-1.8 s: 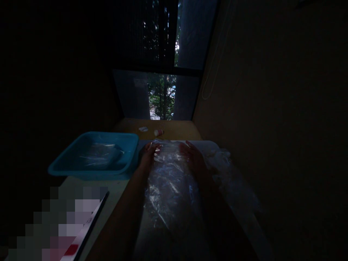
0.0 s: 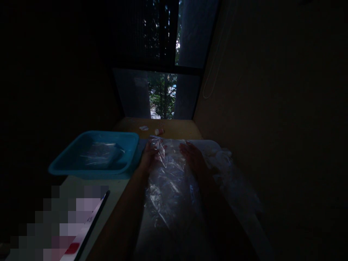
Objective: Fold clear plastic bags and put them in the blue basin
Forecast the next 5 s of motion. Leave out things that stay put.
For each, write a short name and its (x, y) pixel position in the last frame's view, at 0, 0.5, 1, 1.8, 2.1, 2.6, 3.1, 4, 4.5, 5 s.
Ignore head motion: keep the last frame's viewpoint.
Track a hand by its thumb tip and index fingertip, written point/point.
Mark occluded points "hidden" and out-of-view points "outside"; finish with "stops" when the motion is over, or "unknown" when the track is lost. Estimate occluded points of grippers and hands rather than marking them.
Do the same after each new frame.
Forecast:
left hand: (160, 150)/(155, 137) (149, 143)/(154, 140) (161, 148)/(159, 139) (161, 147)/(164, 142) (161, 146)/(164, 143) (159, 147)/(162, 144) (160, 148)/(159, 147) (160, 149)/(158, 150) (161, 150)/(159, 150) (158, 146)/(158, 143)
right hand: (189, 148)/(187, 143) (188, 148)/(187, 143) (187, 150)/(185, 143) (185, 152)/(182, 147) (185, 153)/(182, 149) (187, 151)/(184, 145) unknown

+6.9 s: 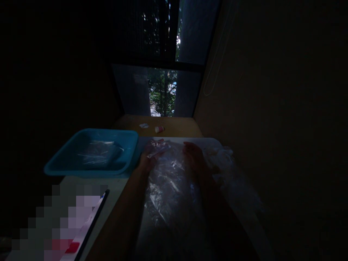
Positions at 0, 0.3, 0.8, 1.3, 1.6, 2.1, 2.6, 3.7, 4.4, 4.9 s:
left hand: (155, 143)/(155, 141) (157, 144)/(157, 142) (157, 142)/(158, 140) (160, 143)/(161, 145) (159, 142)/(160, 145) (158, 142)/(161, 143) (157, 141)/(161, 141) (160, 143)/(162, 146) (157, 142)/(157, 143) (160, 143)/(161, 144)
right hand: (185, 148)/(185, 143) (189, 146)/(189, 141) (188, 150)/(188, 146) (187, 147)/(186, 146) (194, 142)/(187, 145) (190, 145)/(188, 144) (196, 141)/(189, 141) (189, 145)/(187, 144) (193, 144)/(193, 146) (193, 145)/(190, 145)

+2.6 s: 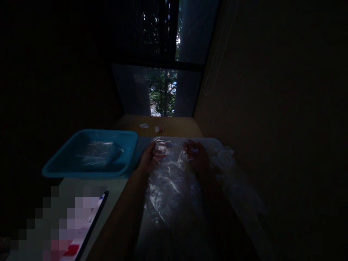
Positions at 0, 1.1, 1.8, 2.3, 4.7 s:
left hand: (157, 141)/(161, 141) (160, 143)/(162, 146) (157, 142)/(157, 143) (160, 143)/(161, 144) (163, 145)/(165, 144)
right hand: (196, 141)/(190, 141) (189, 145)/(187, 144) (194, 144)/(193, 146) (193, 145)/(191, 145) (187, 147)/(185, 146)

